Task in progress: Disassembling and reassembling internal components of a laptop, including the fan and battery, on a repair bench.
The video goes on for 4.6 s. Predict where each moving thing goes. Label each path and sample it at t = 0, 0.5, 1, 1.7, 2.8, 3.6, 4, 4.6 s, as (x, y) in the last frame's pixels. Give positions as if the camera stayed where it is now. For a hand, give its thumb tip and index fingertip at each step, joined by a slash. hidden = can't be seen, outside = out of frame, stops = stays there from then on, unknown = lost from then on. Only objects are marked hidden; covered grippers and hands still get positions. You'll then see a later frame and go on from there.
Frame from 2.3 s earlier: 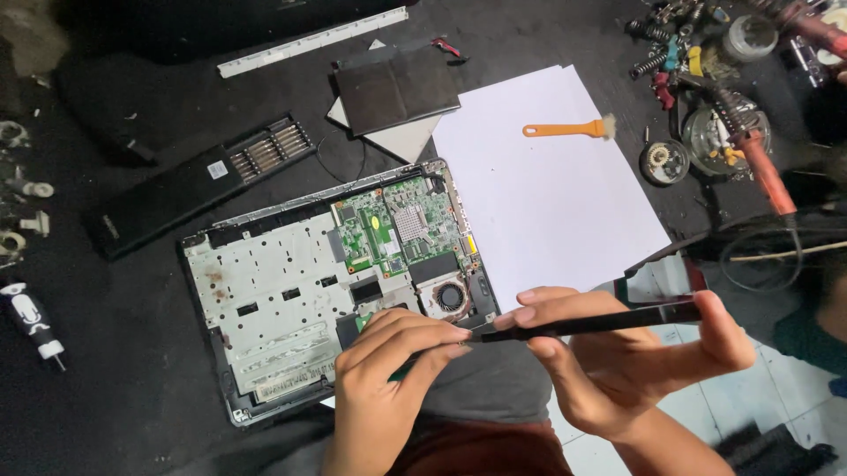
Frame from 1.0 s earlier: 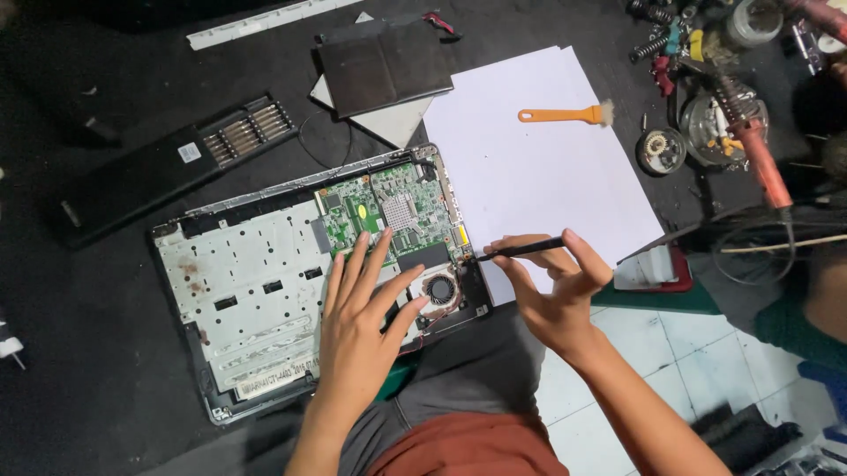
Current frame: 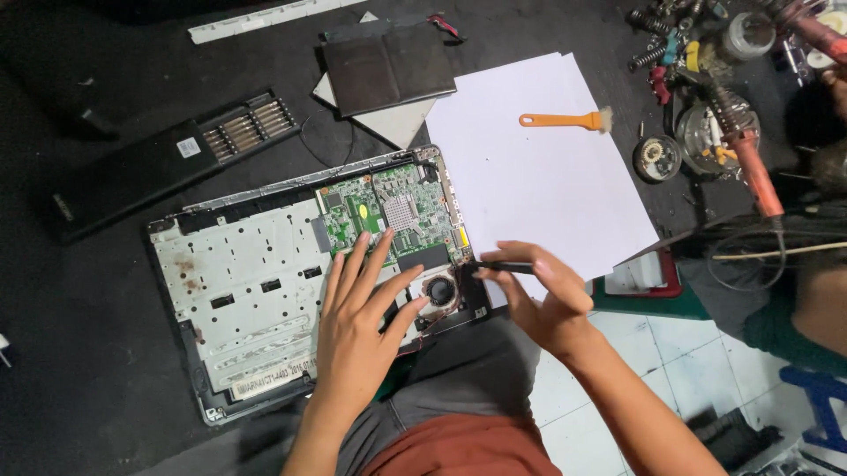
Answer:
slim black precision screwdriver: (506, 267) (499, 268) (502, 264) (500, 266) (530, 253) (570, 148) (580, 350) (540, 462)
left hand: (423, 300)/(422, 264) (424, 301)/(422, 265) (424, 302)/(421, 264) (424, 301)/(422, 266) (424, 311)/(428, 276) (388, 295)/(405, 267) (439, 382)/(451, 348) (384, 419)/(383, 409)
right hand: (487, 274)/(539, 271) (487, 275)/(525, 268) (488, 270)/(530, 270) (493, 274)/(533, 273) (513, 260)/(575, 246) (536, 157)/(623, 125) (534, 355)/(684, 318) (470, 444)/(449, 427)

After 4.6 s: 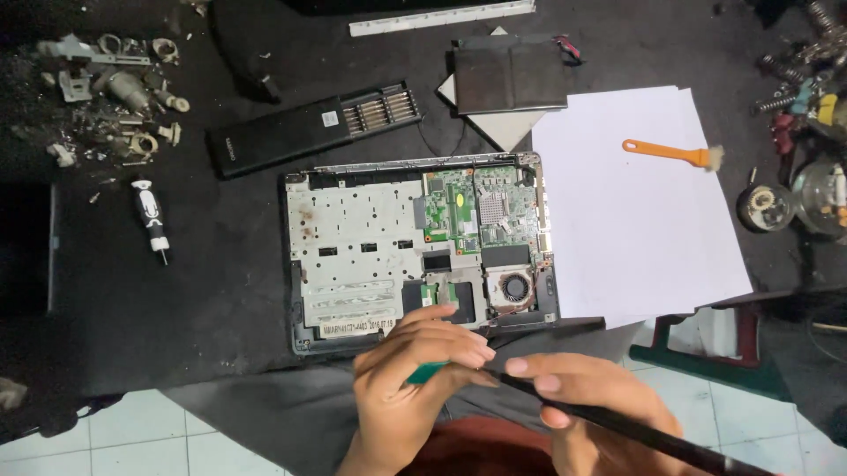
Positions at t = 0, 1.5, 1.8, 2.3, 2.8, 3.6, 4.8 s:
slim black precision screwdriver: (629, 428) (393, 332) (374, 346) (370, 359) (385, 358) (366, 343) (371, 344)
left hand: (481, 365)/(478, 359) (351, 344)/(333, 295) stops
right hand: (563, 398)/(539, 385) (393, 340)/(396, 325) (368, 362)/(362, 354) (369, 361)/(351, 374) (405, 345)/(366, 366) (388, 342)/(359, 351) (385, 351)/(364, 354)

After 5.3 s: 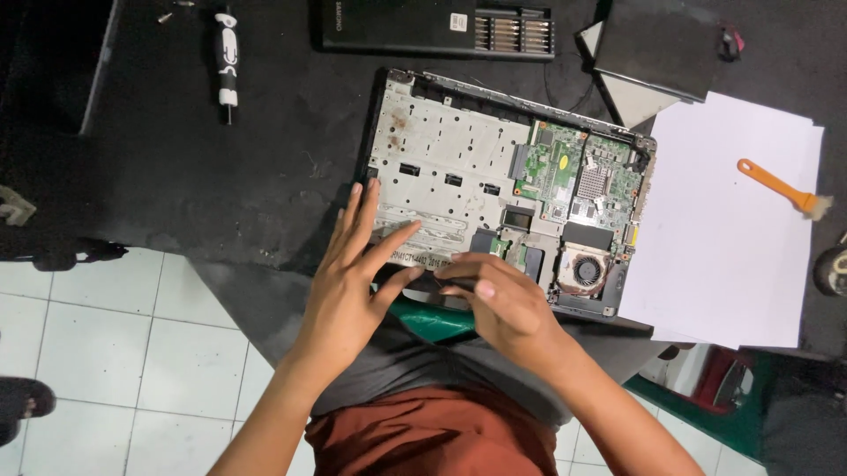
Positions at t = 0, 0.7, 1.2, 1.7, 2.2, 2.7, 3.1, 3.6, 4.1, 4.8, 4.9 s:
slim black precision screwdriver: (459, 282) (709, 298) (705, 275) (684, 269) stops
left hand: (416, 269)/(421, 220) (452, 280)/(458, 227) (549, 306)/(541, 295) (566, 285)/(559, 281) (584, 237)/(589, 231) (557, 240)/(560, 237) (554, 247)/(557, 242) (560, 252)/(560, 244) (559, 245)/(561, 238) (468, 294)/(486, 233) (469, 287)/(484, 232)
right hand: (453, 289)/(477, 289) (662, 291)/(843, 314) (701, 286)/(753, 250) (692, 282)/(711, 264) (592, 245)/(594, 240) (612, 241)/(595, 240) (623, 246)/(601, 257) (624, 255)/(600, 245) (660, 284)/(645, 267) (534, 280)/(540, 255) (533, 262)/(535, 249)

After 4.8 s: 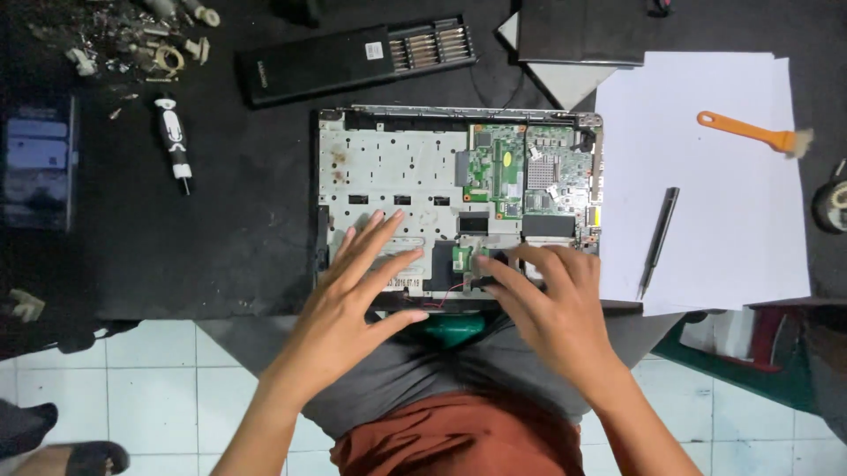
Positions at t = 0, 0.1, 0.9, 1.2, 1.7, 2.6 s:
left hand: (423, 313)/(428, 252) (425, 306)/(428, 251) (426, 285)/(437, 248) (446, 249)/(439, 230) (446, 240)/(442, 236) (443, 228)/(441, 223)
right hand: (491, 286)/(486, 262) (486, 268)/(481, 257) (464, 222)/(475, 217) (471, 219)/(474, 215) (472, 221)/(472, 216) (473, 223)/(464, 212)

